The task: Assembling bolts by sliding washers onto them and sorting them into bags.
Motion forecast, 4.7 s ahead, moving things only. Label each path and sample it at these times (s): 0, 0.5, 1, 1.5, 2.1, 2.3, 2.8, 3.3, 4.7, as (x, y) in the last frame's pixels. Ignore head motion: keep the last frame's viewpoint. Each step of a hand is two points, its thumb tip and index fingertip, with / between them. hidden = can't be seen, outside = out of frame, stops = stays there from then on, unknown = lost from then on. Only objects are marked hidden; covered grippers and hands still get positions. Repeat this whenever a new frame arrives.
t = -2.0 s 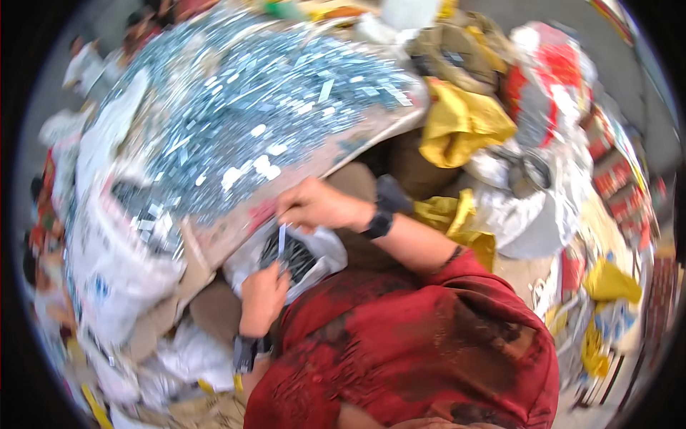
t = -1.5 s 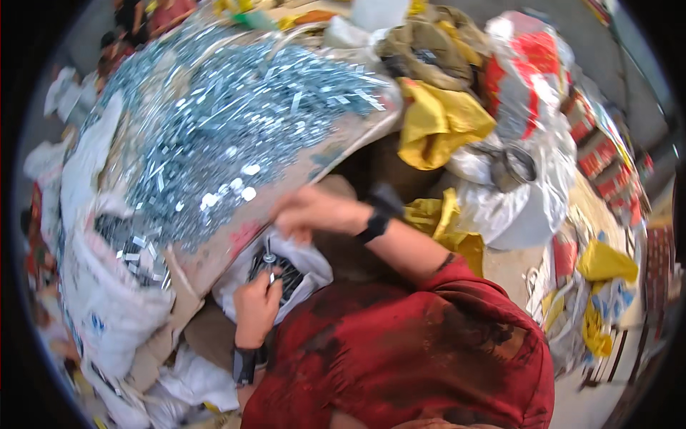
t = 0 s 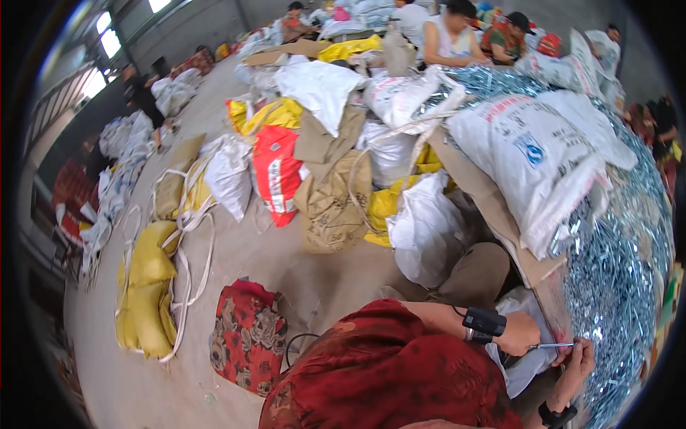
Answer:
long silver bolt: (553, 345) (552, 314) (555, 321) (570, 347) (574, 327) (566, 347) (555, 365) hidden hidden
left hand: (521, 349)/(524, 345) (517, 319)/(517, 315) (522, 325)/(522, 318) (540, 350)/(541, 341) (542, 340)/(540, 331) (536, 353)/(535, 343) (533, 365)/(535, 358) (522, 320)/(525, 320) (574, 382)/(571, 387)
right hand: (580, 342)/(575, 341) (580, 309)/(576, 308) (578, 319)/(576, 316) (560, 329)/(560, 310) (576, 337)/(569, 328) (573, 331)/(562, 335) (555, 356)/(548, 364) (606, 332)/(600, 337) (528, 418)/(527, 423)

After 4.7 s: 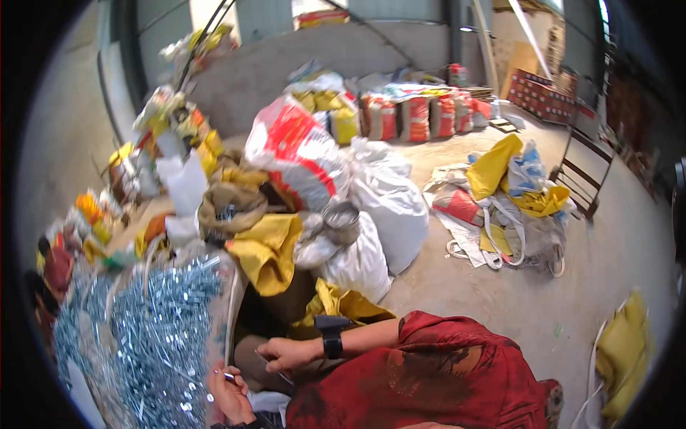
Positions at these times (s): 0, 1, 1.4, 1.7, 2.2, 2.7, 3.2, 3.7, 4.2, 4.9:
long silver bolt: hidden (250, 423) (240, 427) outside (222, 428) outside (230, 419) (243, 417) (234, 423) (234, 416)
short metal sleeve: (228, 376) outside outside outside (245, 422) outside hidden hidden hidden hidden
left hand: (216, 369)/(220, 362) outside outside (223, 428)/(228, 422) (233, 422)/(244, 420) outside/(241, 428) (251, 428)/outside (261, 428)/outside (257, 428)/outside (260, 425)/(263, 427)
right hand: (267, 371)/(269, 363) (264, 417)/(272, 417) (251, 420)/(254, 417) outside/(205, 425) (205, 359)/(204, 355) (213, 391)/(210, 384) (211, 398)/(213, 394) (222, 403)/(227, 401) (210, 399)/(212, 395) (203, 399)/(209, 402)

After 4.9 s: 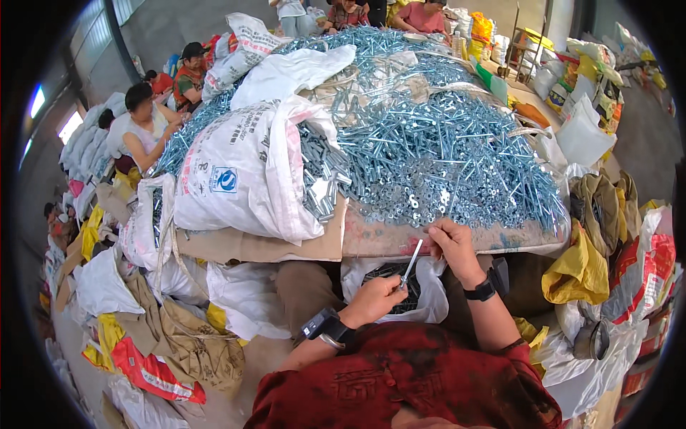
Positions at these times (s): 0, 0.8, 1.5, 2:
long silver bolt: (412, 263) (431, 264) (414, 252) (437, 263)
left hand: (406, 293)/(401, 294) (411, 289)/(405, 283) (401, 279)/(390, 279) (411, 293)/(400, 292)
right hand: (431, 230)/(427, 235) (417, 274)/(412, 270) (428, 249)/(413, 250) (421, 263)/(419, 267)

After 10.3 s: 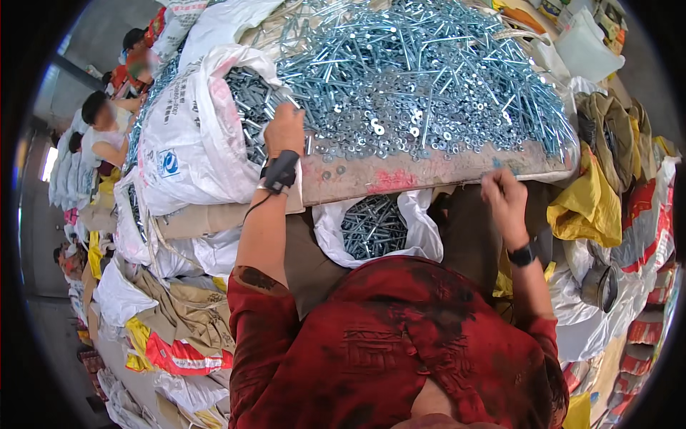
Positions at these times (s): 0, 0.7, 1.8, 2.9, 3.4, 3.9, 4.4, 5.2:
handful of metal sleeves: (287, 104) (298, 140) (336, 158) (360, 232) (365, 234) (335, 230) (353, 242) (350, 248)
long silver bolt: hidden hidden (459, 170) (444, 179) (448, 183) (422, 224) (399, 229) (333, 200)
left hand: (298, 112)/(288, 111) (311, 152)/(308, 149) (335, 145)/(341, 146) (364, 211)/(376, 210) (360, 208)/(373, 215) (318, 206)/(342, 202) (339, 214)/(358, 215) (354, 227)/(360, 227)
right hand: (482, 181)/(483, 184) (440, 133)/(432, 123) (492, 169)/(492, 161) (465, 162)/(463, 157) (470, 160)/(469, 154) (495, 222)/(472, 209) (443, 236)/(429, 221) (445, 164)/(439, 159)

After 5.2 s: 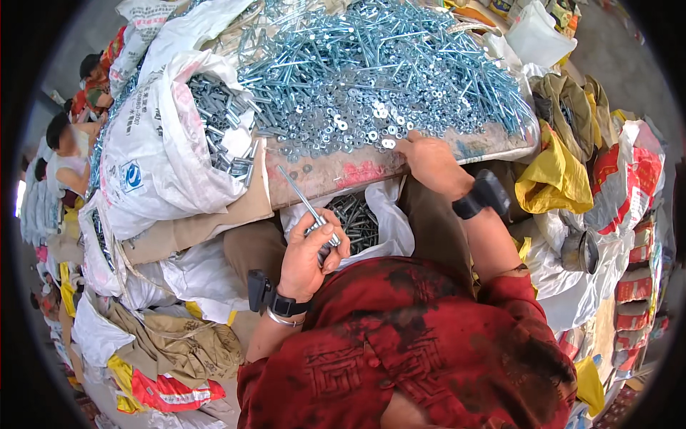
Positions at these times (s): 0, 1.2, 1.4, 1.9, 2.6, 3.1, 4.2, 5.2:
handful of metal sleeves: (325, 245) (330, 241) (329, 235) (334, 228) (340, 220) (353, 217) hidden hidden
long silver bolt: (301, 197) (321, 197) (333, 196) (379, 216) (347, 183) (360, 183) (387, 191) (388, 183)
left hand: (327, 222)/(332, 221) (337, 226)/(338, 231) (343, 229)/(338, 231) (356, 239)/(346, 236) (359, 219)/(355, 222) (364, 218)/(360, 224) (373, 226)/(356, 221) (380, 228)/(368, 222)
right hand: (408, 152)/(401, 148) (405, 144)/(403, 135) (402, 152)/(400, 144) (403, 193)/(400, 196) (415, 129)/(421, 123) (434, 119)/(437, 112) (389, 191)/(385, 187) (408, 167)/(380, 173)

